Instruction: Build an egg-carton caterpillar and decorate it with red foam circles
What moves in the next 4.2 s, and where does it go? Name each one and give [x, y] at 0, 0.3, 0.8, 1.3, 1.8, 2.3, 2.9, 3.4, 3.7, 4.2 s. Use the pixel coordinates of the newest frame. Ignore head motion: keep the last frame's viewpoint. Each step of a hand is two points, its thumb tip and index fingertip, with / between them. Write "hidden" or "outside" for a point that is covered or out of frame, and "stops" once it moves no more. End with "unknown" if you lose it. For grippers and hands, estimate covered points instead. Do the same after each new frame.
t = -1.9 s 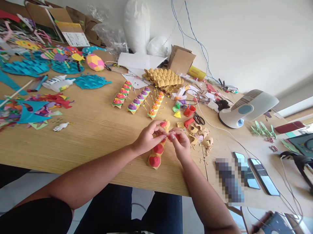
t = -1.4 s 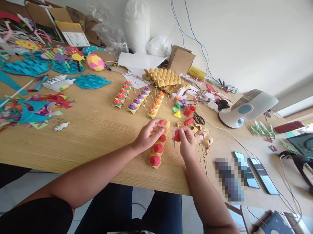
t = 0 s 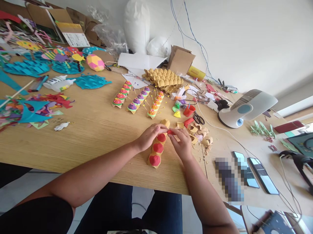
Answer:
red foam circle: [170, 131] [169, 131] [167, 132] [168, 133] [168, 135] [169, 132] [168, 134] [168, 137] [167, 136] [169, 138]
left hand: [159, 126]/[170, 132] [157, 124]/[171, 130] [168, 134]/[169, 131] [167, 133]/[169, 129] [167, 135]/[167, 134] [166, 135]/[168, 132] [167, 137]/[172, 130] [168, 139]/[171, 135] stops
right hand: [169, 134]/[168, 130] [170, 133]/[169, 131] [169, 134]/[169, 133] [170, 133]/[170, 133] [171, 133]/[168, 137] [169, 134]/[168, 139] [169, 135]/[170, 144] [169, 136]/[167, 144] [165, 138]/[164, 139] [171, 135]/[168, 143]

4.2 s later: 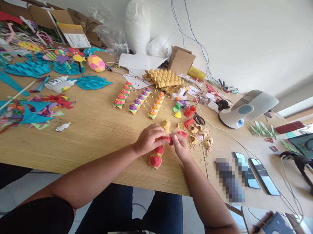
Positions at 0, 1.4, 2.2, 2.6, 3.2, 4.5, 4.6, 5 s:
yellow egg-carton strip with red circles: [158, 150] [160, 147] [159, 148] [159, 147] [160, 145] [157, 144] stops
left hand: [170, 140]/[169, 138] [165, 132]/[166, 128] [164, 132]/[163, 130] [165, 131]/[166, 126] [168, 131]/[167, 124] [165, 128]/[163, 124] stops
right hand: [172, 135]/[169, 143] [165, 133]/[166, 129] [168, 133]/[165, 128] [169, 134]/[165, 128] [168, 134]/[169, 127] [165, 130]/[167, 125] stops

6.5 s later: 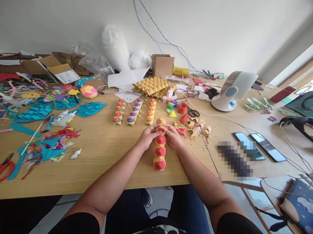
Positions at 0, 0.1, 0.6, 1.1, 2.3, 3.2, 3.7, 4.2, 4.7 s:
left hand: [162, 132]/[161, 125] [162, 132]/[161, 125] [162, 130]/[162, 125] [159, 129]/[159, 125] [157, 125]/[159, 127] [161, 130]/[160, 128] stops

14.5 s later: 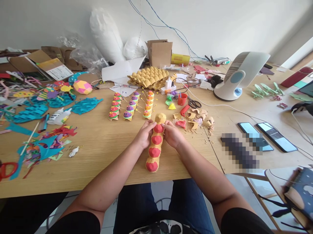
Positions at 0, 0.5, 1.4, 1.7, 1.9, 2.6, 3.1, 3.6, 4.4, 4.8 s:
red foam circle: [158, 129] [157, 131] [158, 126] [159, 126] [159, 127] [160, 125] [159, 127] [158, 127] [157, 123] [157, 122]
left hand: [157, 123]/[152, 123] [158, 126]/[152, 125] [155, 123]/[153, 120] [156, 123]/[153, 120] [156, 123]/[153, 120] [154, 120]/[152, 122] [156, 124]/[151, 121] [155, 123]/[151, 122] [154, 122]/[150, 118] [157, 124]/[156, 117]
right hand: [161, 123]/[166, 125] [158, 125]/[165, 127] [162, 123]/[167, 123] [163, 123]/[168, 122] [163, 122]/[168, 123] [164, 121]/[168, 121] [163, 123]/[166, 122] [162, 123]/[166, 124] [162, 123]/[165, 118] [161, 123]/[160, 117]

